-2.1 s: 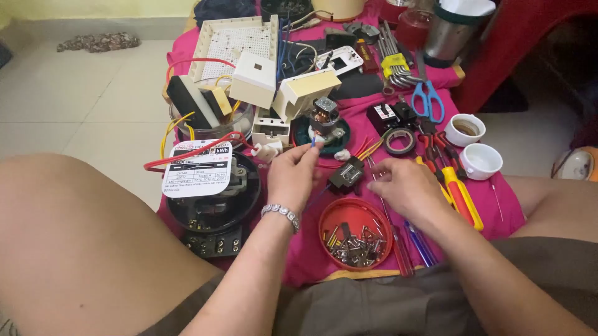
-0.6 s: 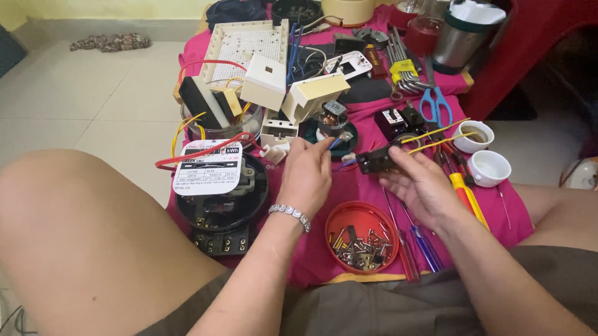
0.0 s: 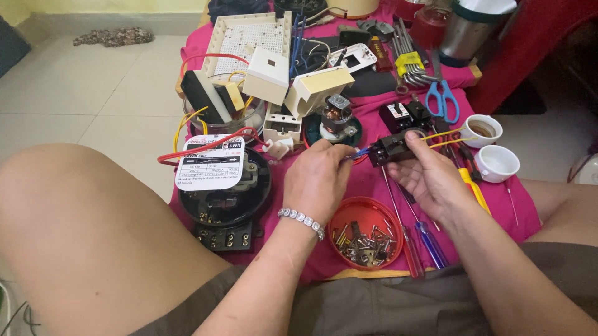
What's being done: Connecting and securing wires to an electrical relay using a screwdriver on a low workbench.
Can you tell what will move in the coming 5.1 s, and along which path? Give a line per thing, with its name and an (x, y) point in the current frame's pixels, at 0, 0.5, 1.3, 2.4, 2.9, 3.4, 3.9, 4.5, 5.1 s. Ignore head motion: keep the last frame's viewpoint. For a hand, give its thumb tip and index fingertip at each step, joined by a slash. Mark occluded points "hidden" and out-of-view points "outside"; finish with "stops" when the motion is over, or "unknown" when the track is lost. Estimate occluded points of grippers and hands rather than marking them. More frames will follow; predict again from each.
black relay with yellow and blue wires: (392, 149) (400, 145) (399, 144) (396, 145) (383, 147) (374, 146) (372, 145) (355, 154) (344, 157)
short blue wire: (355, 156) (360, 168) (356, 166) (348, 165) (321, 164) (313, 160) (311, 159) (299, 161) (289, 167)
left hand: (348, 163)/(355, 154) (355, 181)/(362, 168) (348, 178)/(357, 168) (343, 165)/(332, 156) (340, 159)/(337, 158) (339, 156)/(335, 152) (339, 152)/(341, 148) (328, 154)/(331, 147) (321, 162)/(318, 156)
right hand: (408, 132)/(404, 148) (417, 127)/(418, 146) (419, 126)/(415, 148) (415, 131)/(411, 146) (403, 135)/(396, 147) (395, 135)/(391, 146) (394, 134)/(381, 144) (401, 155)/(398, 161) (411, 220)/(419, 216)

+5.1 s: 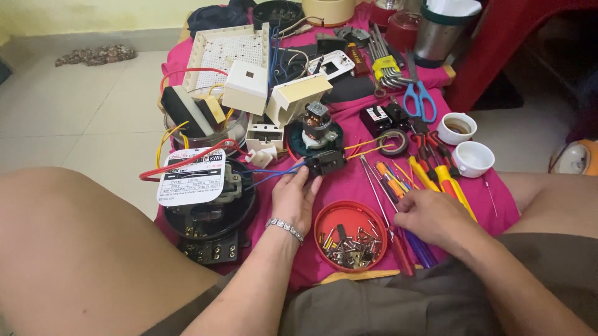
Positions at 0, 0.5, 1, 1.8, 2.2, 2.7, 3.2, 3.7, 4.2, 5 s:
black relay with yellow and blue wires: (326, 162) (325, 163) (322, 161) (327, 162) (327, 163) (326, 163) (326, 158) (330, 147) stops
short blue wire: (273, 175) (273, 177) (271, 176) (275, 176) (276, 176) (276, 176) (274, 169) (278, 158) (275, 155) (276, 152)
long screwdriver with red handle: (389, 225) (389, 225) (410, 214) (382, 224) (379, 222) (374, 220) (376, 210) (379, 209) (380, 206) (379, 213)
left hand: (304, 168)/(301, 162) (305, 168)/(303, 166) (303, 166)/(300, 165) (303, 169)/(306, 167) (304, 170)/(306, 161) (303, 169)/(306, 162) (299, 167)/(310, 166) (302, 156)/(309, 146) (302, 153)/(307, 150) (304, 151)/(311, 142)
right hand: (394, 220)/(402, 216) (395, 209)/(394, 206) (407, 199)/(401, 201) (391, 242)/(378, 221) (390, 234)/(376, 216) (381, 237)/(373, 222) (390, 228)/(378, 211) (398, 222)/(381, 204) (397, 221)/(382, 202) (387, 236)/(377, 209)

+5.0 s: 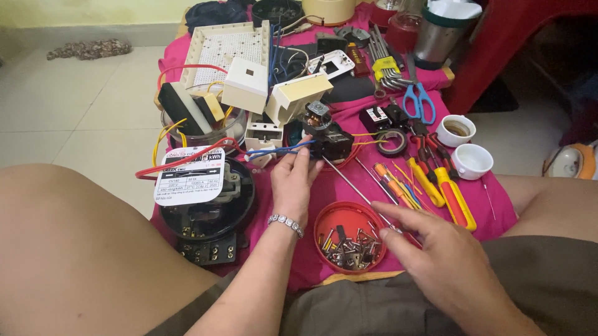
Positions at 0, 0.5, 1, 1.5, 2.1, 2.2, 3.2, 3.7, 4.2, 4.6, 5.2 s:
left hand: (305, 152)/(313, 143) (304, 149)/(309, 136) (305, 149)/(309, 135) (308, 151)/(309, 135) (306, 152)/(305, 134) (306, 151)/(305, 134) (305, 149)/(310, 140) (306, 152)/(306, 137) (306, 151)/(308, 136) (302, 147)/(302, 130) (301, 145)/(304, 131)
right hand: (389, 238)/(379, 211) (394, 233)/(387, 208) (390, 232)/(383, 208) (389, 227)/(375, 210) (386, 228)/(369, 212) (382, 233)/(371, 213) (387, 228)/(373, 214) (397, 216)/(367, 217) (388, 226)/(369, 214) (376, 228)/(359, 215) (379, 226)/(362, 208)

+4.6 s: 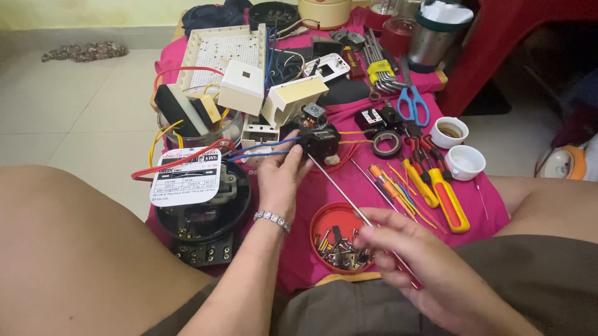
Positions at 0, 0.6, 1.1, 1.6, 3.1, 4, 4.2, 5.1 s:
black relay with yellow and blue wires: (320, 142) (321, 140) (318, 137) (320, 142) (318, 138) (321, 145) (323, 146) (348, 148)
short blue wire: (262, 154) (260, 153) (259, 150) (261, 154) (260, 150) (264, 151) (267, 152) (286, 165)
long screwdriver with red handle: (367, 222) (366, 219) (363, 219) (369, 219) (362, 216) (363, 220) (370, 223) (390, 149)
left hand: (298, 150)/(297, 133) (296, 148)/(299, 133) (293, 144)/(296, 131) (296, 148)/(298, 137) (294, 143)/(298, 132) (297, 149)/(301, 139) (300, 150)/(303, 136) (320, 153)/(322, 149)
right hand: (371, 230)/(354, 217) (373, 228)/(357, 210) (367, 235)/(358, 210) (391, 217)/(378, 221) (372, 224)/(352, 207) (372, 219)/(343, 202) (386, 211)/(363, 211) (364, 143)/(367, 141)

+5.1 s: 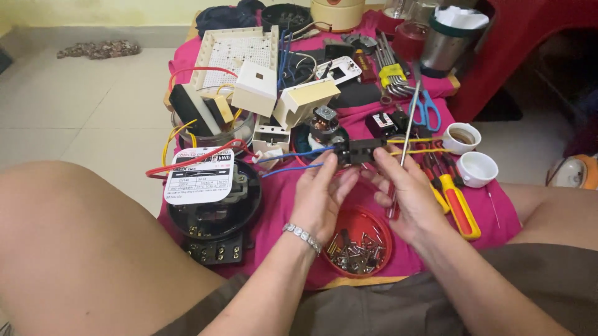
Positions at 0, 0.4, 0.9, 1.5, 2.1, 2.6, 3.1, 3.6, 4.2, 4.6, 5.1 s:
black relay with yellow and blue wires: (360, 152) (370, 154) (372, 156) (379, 177) (381, 179) (373, 178) (376, 178) (346, 158) (335, 148) (337, 147) (354, 150)
short blue wire: (297, 168) (308, 171) (311, 170) (348, 230) (370, 243) (379, 243) (383, 244) (378, 212) (369, 204) (369, 203) (375, 218)
long screwdriver with red handle: (403, 154) (414, 162) (415, 164) (415, 167) (415, 171) (401, 173) (403, 174) (399, 174) (383, 172) (383, 173) (377, 171)
left hand: (331, 156)/(332, 152) (335, 164)/(333, 167) (340, 164)/(336, 167) (355, 176)/(349, 176) (373, 207)/(361, 188) (371, 204)/(365, 196) (377, 206)/(366, 197) (350, 163)/(346, 168) (340, 154)/(335, 157) (343, 156)/(338, 153) (353, 158)/(350, 154)
right hand: (377, 147)/(380, 146) (386, 151)/(396, 152) (389, 154)/(397, 153) (392, 154)/(404, 168) (393, 154)/(402, 170) (379, 161)/(381, 161) (386, 167)/(386, 166) (382, 171)/(375, 177) (363, 190)/(363, 194) (366, 190)/(364, 191) (360, 187)/(357, 186)

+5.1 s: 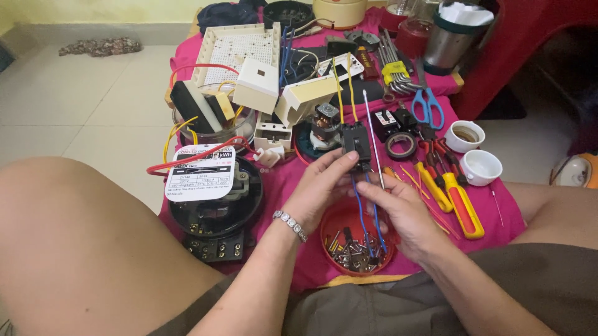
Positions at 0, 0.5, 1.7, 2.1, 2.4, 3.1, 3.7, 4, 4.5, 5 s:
black relay with yellow and blue wires: (356, 147) (281, 130) (293, 134) (318, 127) (334, 120) (379, 83) (369, 78) stops
short blue wire: (377, 216) hidden hidden hidden hidden (381, 144) hidden hidden hidden hidden
long screwdriver with red handle: (379, 168) (387, 170) (382, 180) (378, 189) stops
black relay with white label: (384, 123) (384, 123) (384, 123) (384, 123) (384, 123) hidden hidden (396, 126) (379, 125) (314, 164)
left hand: (355, 155)/(352, 151) (295, 138)/(283, 136) (304, 167)/(294, 123) (316, 153)/(311, 118) (339, 154)/(328, 119) (349, 168)/(334, 127) (339, 178)/(333, 143) (338, 178)/(336, 145) (333, 173)/(335, 146) (312, 166)/(308, 161)
right hand: (362, 184)/(359, 183) (371, 177)/(363, 176) (379, 199)/(377, 180) (354, 182)/(347, 168) (338, 178)/(333, 162) (368, 113)/(370, 114) (387, 114)/(394, 94) (391, 131)/(415, 126) (377, 129)/(400, 118) (352, 160)/(358, 162)

